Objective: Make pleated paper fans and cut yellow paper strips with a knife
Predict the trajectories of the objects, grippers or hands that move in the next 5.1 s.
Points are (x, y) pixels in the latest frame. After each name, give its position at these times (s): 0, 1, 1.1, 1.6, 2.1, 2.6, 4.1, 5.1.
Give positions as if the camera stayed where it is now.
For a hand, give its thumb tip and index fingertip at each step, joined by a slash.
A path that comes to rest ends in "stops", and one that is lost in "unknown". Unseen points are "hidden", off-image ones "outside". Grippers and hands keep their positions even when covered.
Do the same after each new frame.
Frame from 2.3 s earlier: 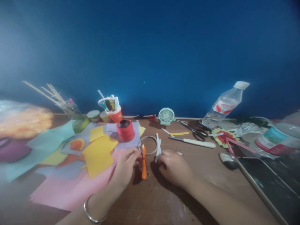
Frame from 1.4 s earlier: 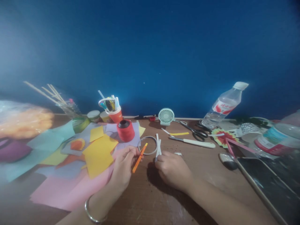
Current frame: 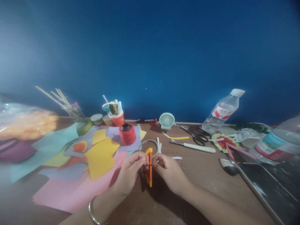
orange and yellow pleated paper fan: (150, 166) (152, 171) (151, 173) (155, 171) (155, 173) (153, 175) stops
left hand: (146, 159)/(147, 166) (139, 154)/(144, 155) (145, 155)/(146, 151) (149, 158)/(147, 158) (152, 162)/(150, 163) (152, 161)/(149, 161) (150, 162)/(147, 160) (150, 163)/(150, 162)
right hand: (155, 164)/(153, 168) (153, 164)/(153, 168) (152, 166)/(152, 169) (156, 158)/(157, 163) (160, 152)/(162, 158) (175, 144)/(179, 138) (155, 161)/(154, 165) (159, 167)/(159, 170)

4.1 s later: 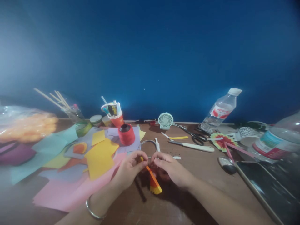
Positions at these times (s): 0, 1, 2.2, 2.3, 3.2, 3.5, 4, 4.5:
orange and yellow pleated paper fan: (151, 174) (153, 175) (155, 172) (154, 172) (147, 172) (149, 164) (148, 170) (146, 177)
left hand: (149, 162)/(146, 160) (148, 163)/(149, 162) (149, 167)/(152, 160) (150, 165)/(152, 161) (151, 164)/(151, 163) (149, 164)/(152, 162) (151, 165)/(152, 169) (151, 168)/(157, 165)
right hand: (154, 161)/(153, 165) (157, 167)/(157, 170) (153, 161)/(156, 164) (152, 163)/(155, 166) (155, 159)/(156, 164) (156, 159)/(156, 164) (155, 159)/(155, 165) (156, 158)/(156, 162)

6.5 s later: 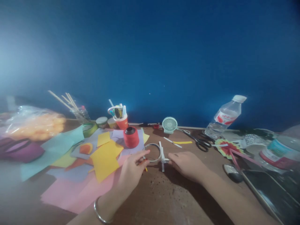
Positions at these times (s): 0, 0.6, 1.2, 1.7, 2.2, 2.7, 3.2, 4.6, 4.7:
orange and yellow pleated paper fan: (145, 168) (145, 168) (144, 168) (144, 167) (146, 168) (152, 175) (152, 176) (147, 168) (147, 168)
white-handled craft knife: (168, 160) (166, 161) (164, 161) (163, 160) (186, 150) (167, 157) (168, 155) (169, 157) (169, 158)
left hand: (147, 161)/(149, 151) (147, 160)/(149, 151) (146, 159)/(149, 153) (147, 158)/(148, 154) (149, 158)/(144, 144) (157, 167)/(151, 154) (156, 167)/(157, 163) (148, 159)/(150, 152) (147, 159)/(149, 152)
right hand: (170, 161)/(173, 163) (169, 162)/(171, 163) (166, 165)/(167, 162) (166, 163)/(168, 163) (178, 142)/(176, 148) (159, 164)/(160, 167) (161, 163)/(163, 166) (172, 159)/(166, 155) (172, 159)/(166, 156)

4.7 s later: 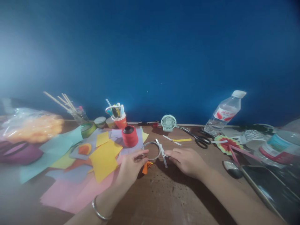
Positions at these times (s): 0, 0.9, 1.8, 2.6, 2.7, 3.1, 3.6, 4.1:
orange and yellow pleated paper fan: (146, 167) (146, 169) (145, 168) (149, 175) (150, 175) (152, 181) (152, 164) (150, 161)
white-handled craft knife: (168, 156) (164, 157) (161, 159) (175, 145) (178, 145) (184, 143) stops
left hand: (146, 158)/(148, 151) (147, 159)/(150, 152) (146, 159)/(147, 151) (152, 166)/(147, 145) (153, 166)/(147, 145) (157, 172)/(150, 148) (146, 158)/(147, 152) (158, 168)/(155, 163)
right hand: (171, 158)/(165, 154) (171, 160)/(163, 156) (169, 163)/(161, 156) (181, 147)/(176, 142) (181, 146)/(177, 140) (157, 171)/(155, 172) (163, 158)/(165, 164) (160, 163)/(158, 162)

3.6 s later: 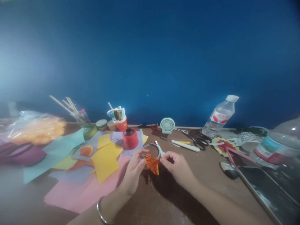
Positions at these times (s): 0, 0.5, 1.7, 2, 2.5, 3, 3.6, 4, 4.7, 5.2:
orange and yellow pleated paper fan: (152, 164) (150, 162) (156, 161) (156, 165) (154, 163) (157, 160) (159, 161) (159, 167) (151, 160) (157, 163)
left hand: (146, 159)/(147, 153) (157, 168)/(155, 163) (151, 162)/(148, 155) (154, 166)/(153, 162) (153, 162)/(152, 161) (153, 164)/(148, 160) (151, 165)/(150, 163) (150, 167)/(150, 168) (153, 167)/(149, 160) (158, 170)/(158, 164)
right hand: (162, 159)/(164, 164) (159, 164)/(158, 162) (156, 168)/(155, 170) (154, 172)/(152, 169) (155, 169)/(154, 168) (157, 163)/(156, 158) (157, 169)/(155, 161) (162, 160)/(160, 163) (158, 170)/(162, 150) (158, 163)/(157, 163)

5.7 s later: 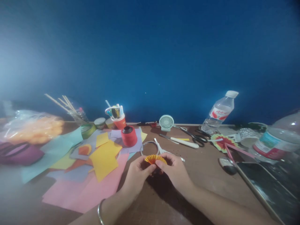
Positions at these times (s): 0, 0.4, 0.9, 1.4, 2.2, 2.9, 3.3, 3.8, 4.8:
orange and yellow pleated paper fan: (155, 161) (157, 163) (157, 163) (156, 163) (158, 175) (158, 164) (157, 165) (158, 166) (160, 171)
left hand: (156, 165)/(155, 162) (158, 168)/(157, 165) (157, 170)/(158, 167) (156, 171)/(157, 171) (159, 186)/(158, 186) (153, 167)/(155, 165) (153, 170)/(153, 164) (149, 169)/(151, 170) (154, 175)/(153, 179)
right hand: (156, 161)/(156, 161) (155, 164)/(157, 165) (155, 165)/(154, 164) (156, 168)/(156, 159) (161, 185)/(152, 170) (159, 167)/(160, 162) (160, 165)/(162, 161) (161, 168)/(162, 163) (158, 182)/(155, 166)

